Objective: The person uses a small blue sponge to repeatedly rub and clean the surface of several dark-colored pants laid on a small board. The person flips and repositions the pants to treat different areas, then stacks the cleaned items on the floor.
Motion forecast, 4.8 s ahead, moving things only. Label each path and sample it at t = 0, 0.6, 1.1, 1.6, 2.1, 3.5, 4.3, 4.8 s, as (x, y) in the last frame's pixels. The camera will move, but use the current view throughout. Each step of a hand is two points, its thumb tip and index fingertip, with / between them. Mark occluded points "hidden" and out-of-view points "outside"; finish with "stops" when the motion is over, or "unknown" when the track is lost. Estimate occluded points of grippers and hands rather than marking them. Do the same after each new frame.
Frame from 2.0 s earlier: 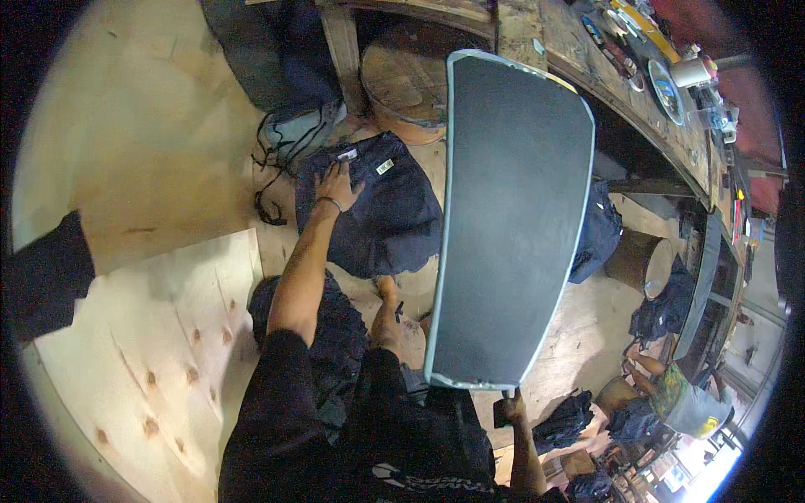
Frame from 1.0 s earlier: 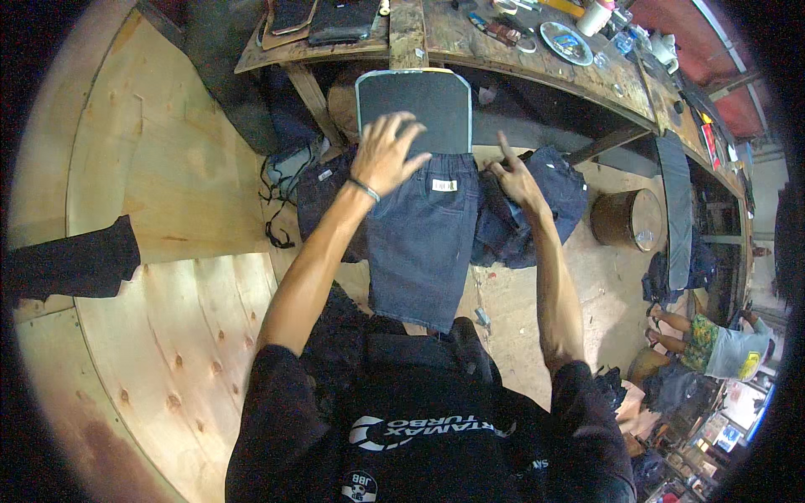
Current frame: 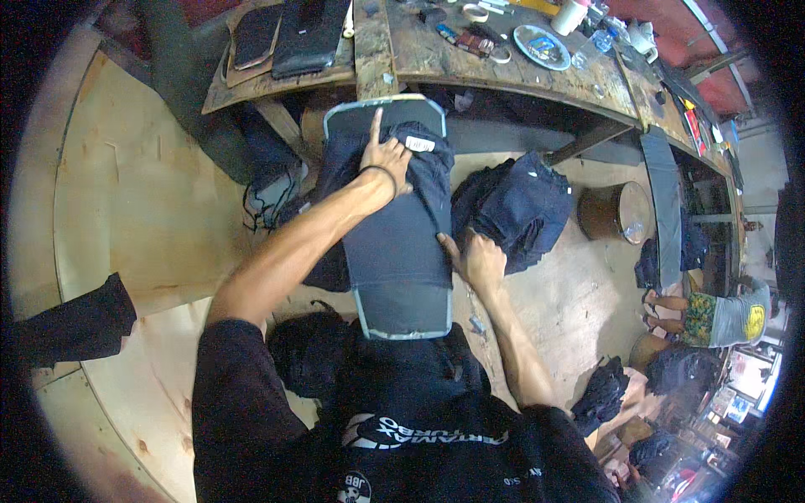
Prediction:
small blue sponge: (460, 248) (373, 214) (393, 260) (380, 231) (427, 237) (408, 240) (377, 280) (426, 145)
dark denim shorts with DIOR print: (396, 211) (392, 206) (395, 203) (397, 209) (402, 272) (402, 185) (396, 180) (393, 187)
left hand: (407, 183)/(399, 152) (410, 177)/(403, 110) (414, 175)/(405, 115) (412, 172)/(403, 115) (380, 292)/(353, 276) (420, 147)/(375, 97) (425, 150)/(394, 93) (398, 138)/(361, 100)
right hand: (441, 236)/(469, 245) (369, 228)/(374, 196) (387, 271)/(387, 237) (378, 269)/(387, 242) (403, 249)/(422, 209) (400, 250)/(411, 226) (373, 272)/(373, 244) (408, 167)/(431, 140)

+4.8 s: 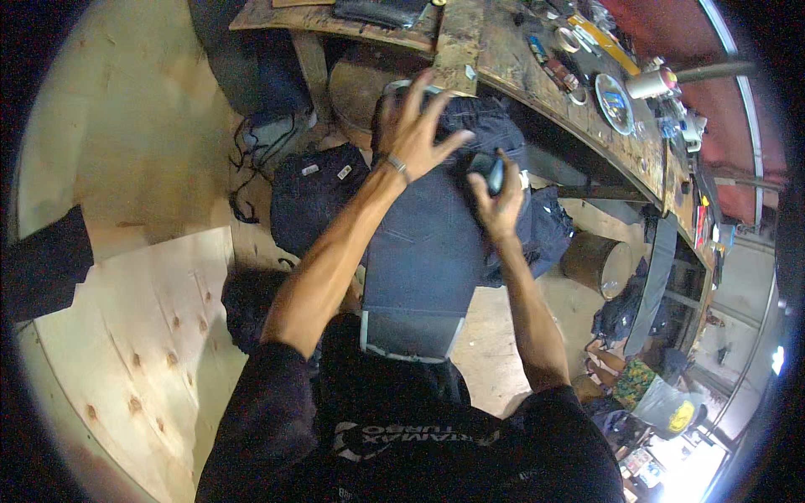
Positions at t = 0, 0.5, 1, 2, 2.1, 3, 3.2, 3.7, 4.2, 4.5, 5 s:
small blue sponge: (487, 172) (403, 342) (428, 277) (420, 290) (409, 306) (305, 227) (457, 249) (483, 151) (482, 204) (407, 205) (420, 301)
dark denim shorts with DIOR print: (434, 207) (387, 302) (407, 216) (407, 224) (407, 226) (423, 265) (423, 270) (417, 205) (418, 207) (430, 210) (432, 205)
left hand: (461, 154)/(438, 90) (327, 312)/(317, 298) (465, 217)/(486, 152) (467, 211)/(496, 148) (467, 211)/(496, 148) (327, 283)/(327, 277) (420, 267)/(367, 216) (451, 195)/(415, 180) (442, 177)/(423, 110) (456, 164)/(426, 75) (452, 163)/(423, 81)
right hand: (459, 189)/(493, 167) (385, 335)/(415, 308) (406, 290)/(437, 264) (393, 340)/(405, 312) (398, 331)/(413, 304) (297, 268)/(312, 224) (423, 237)/(469, 211) (462, 159)/(495, 145) (450, 211)/(482, 193) (392, 239)/(407, 205) (409, 311)/(410, 270)

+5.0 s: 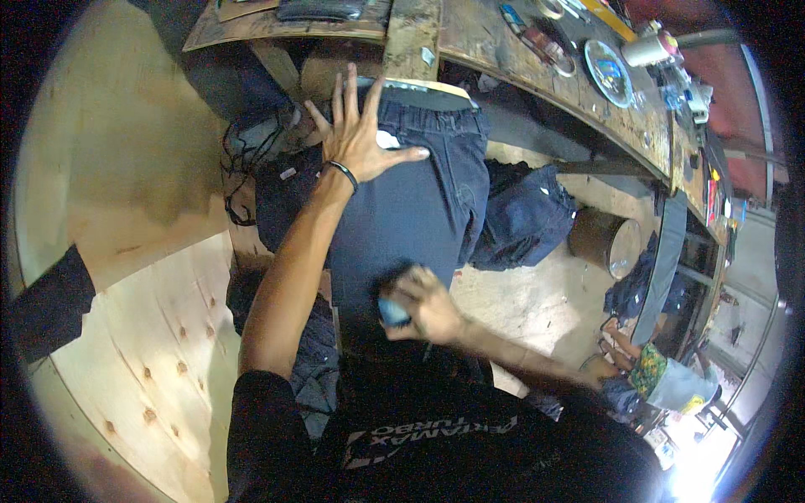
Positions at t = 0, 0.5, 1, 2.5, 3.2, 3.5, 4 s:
small blue sponge: (394, 308) (408, 312) (497, 222) (447, 384) (445, 356) (501, 237) (472, 258)
dark denim shorts with DIOR print: (409, 201) (410, 211) (411, 204) (522, 228) stops
dark denim shorts with DIOR print: (286, 197) (286, 197) (286, 197) (324, 206) (388, 361) (395, 286) (396, 226)
left hand: (420, 157)/(376, 73) (423, 159)/(384, 75) (391, 149)/(340, 89) (308, 186)/(298, 168) (359, 354)/(335, 348) (405, 228)/(396, 203) (440, 233)/(439, 173)
right hand: (384, 318)/(381, 277) (389, 318)/(400, 283) (469, 224)/(473, 211) (431, 360)/(439, 346) (430, 353)/(432, 342) (490, 226)/(505, 204) (452, 250)/(473, 259)

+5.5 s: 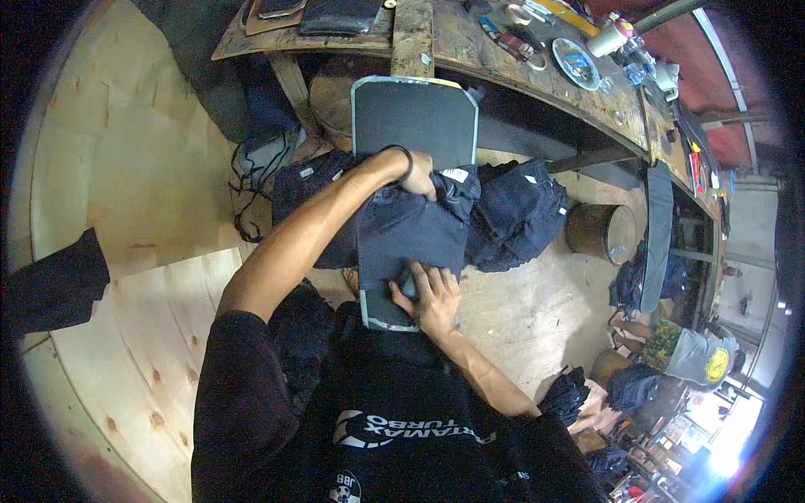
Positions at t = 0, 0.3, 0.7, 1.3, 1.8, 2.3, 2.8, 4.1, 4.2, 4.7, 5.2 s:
small blue sponge: (409, 284) (414, 286) (389, 241) (396, 288) (408, 284) (454, 175) (362, 231) (423, 225) (418, 274) (392, 259) (397, 195)
dark denim shorts with DIOR print: (415, 229) (426, 229) (412, 213) (415, 219) (414, 220) (412, 211) (424, 266) (435, 189) (432, 190) (432, 190) (434, 182)
left hand: (430, 204)/(416, 183) (426, 190)/(429, 134) (426, 186)/(429, 107) (429, 185)/(423, 103) (432, 185)/(424, 108) (407, 198)/(362, 162) (341, 276)/(319, 256) (438, 153)/(400, 88) (442, 152)/(403, 87) (448, 150)/(428, 93) (450, 152)/(435, 92)
right hand: (394, 286)/(411, 264) (394, 292)/(414, 261) (381, 243)/(391, 213) (385, 296)/(387, 263) (394, 281)/(404, 256) (432, 206)/(462, 175) (347, 255)/(364, 206) (415, 237)/(428, 222) (407, 270)/(420, 252) (385, 265)/(394, 248) (379, 222)/(396, 202)

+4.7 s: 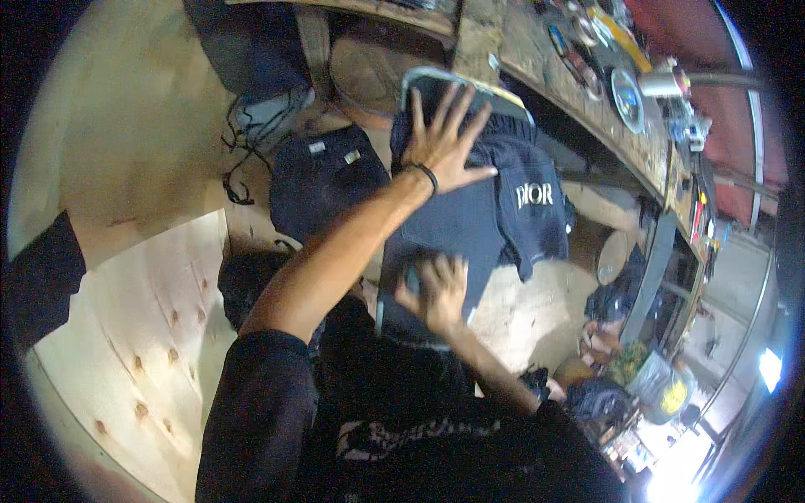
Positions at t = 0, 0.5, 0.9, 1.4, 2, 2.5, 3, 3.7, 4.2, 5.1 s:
small blue sponge: (413, 279) (430, 212) (428, 249) (475, 283) (459, 330) (416, 294) (422, 258) (411, 334) (424, 339) (507, 205)
dark denim shorts with DIOR print: (468, 211) (471, 203) (455, 217) (437, 233) (403, 304) (420, 228) (412, 221) (422, 234) (419, 241) (438, 252)
right hand: (403, 283)/(417, 268) (406, 239)/(427, 217) (417, 258)/(431, 237) (480, 271)/(487, 250) (460, 307)/(463, 297) (410, 300)/(438, 265) (406, 292)/(422, 259) (409, 334)/(415, 305) (415, 350)/(426, 318) (488, 194)/(527, 181)

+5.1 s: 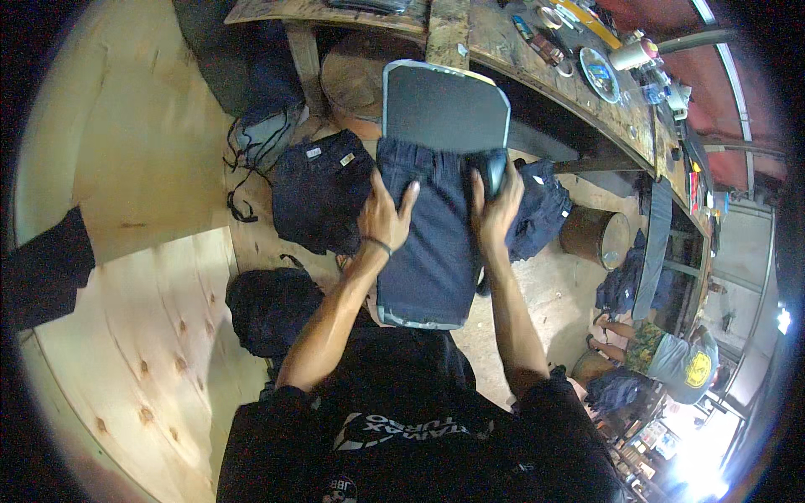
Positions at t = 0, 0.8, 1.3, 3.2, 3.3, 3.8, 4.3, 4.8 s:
small blue sponge: (493, 172) (482, 124) (489, 129) (488, 230) (530, 189) (475, 368) (536, 289) (476, 361)
dark denim shorts with DIOR print: (434, 226) (420, 201) (421, 198) (440, 207) (442, 202) (418, 338) (530, 212) (540, 205)
left hand: (414, 187)/(370, 169) (426, 192)/(408, 155) (437, 186)/(408, 141) (456, 171)/(434, 102) (413, 159)/(379, 123) (401, 372)/(393, 341) (522, 228)/(526, 206) (316, 167)/(311, 157)
right hand: (474, 164)/(508, 147) (469, 126)/(500, 116) (470, 135)/(503, 119) (483, 230)/(492, 202) (553, 186)/(536, 171) (471, 343)/(461, 333) (551, 260)/(567, 263) (465, 344)/(470, 336)

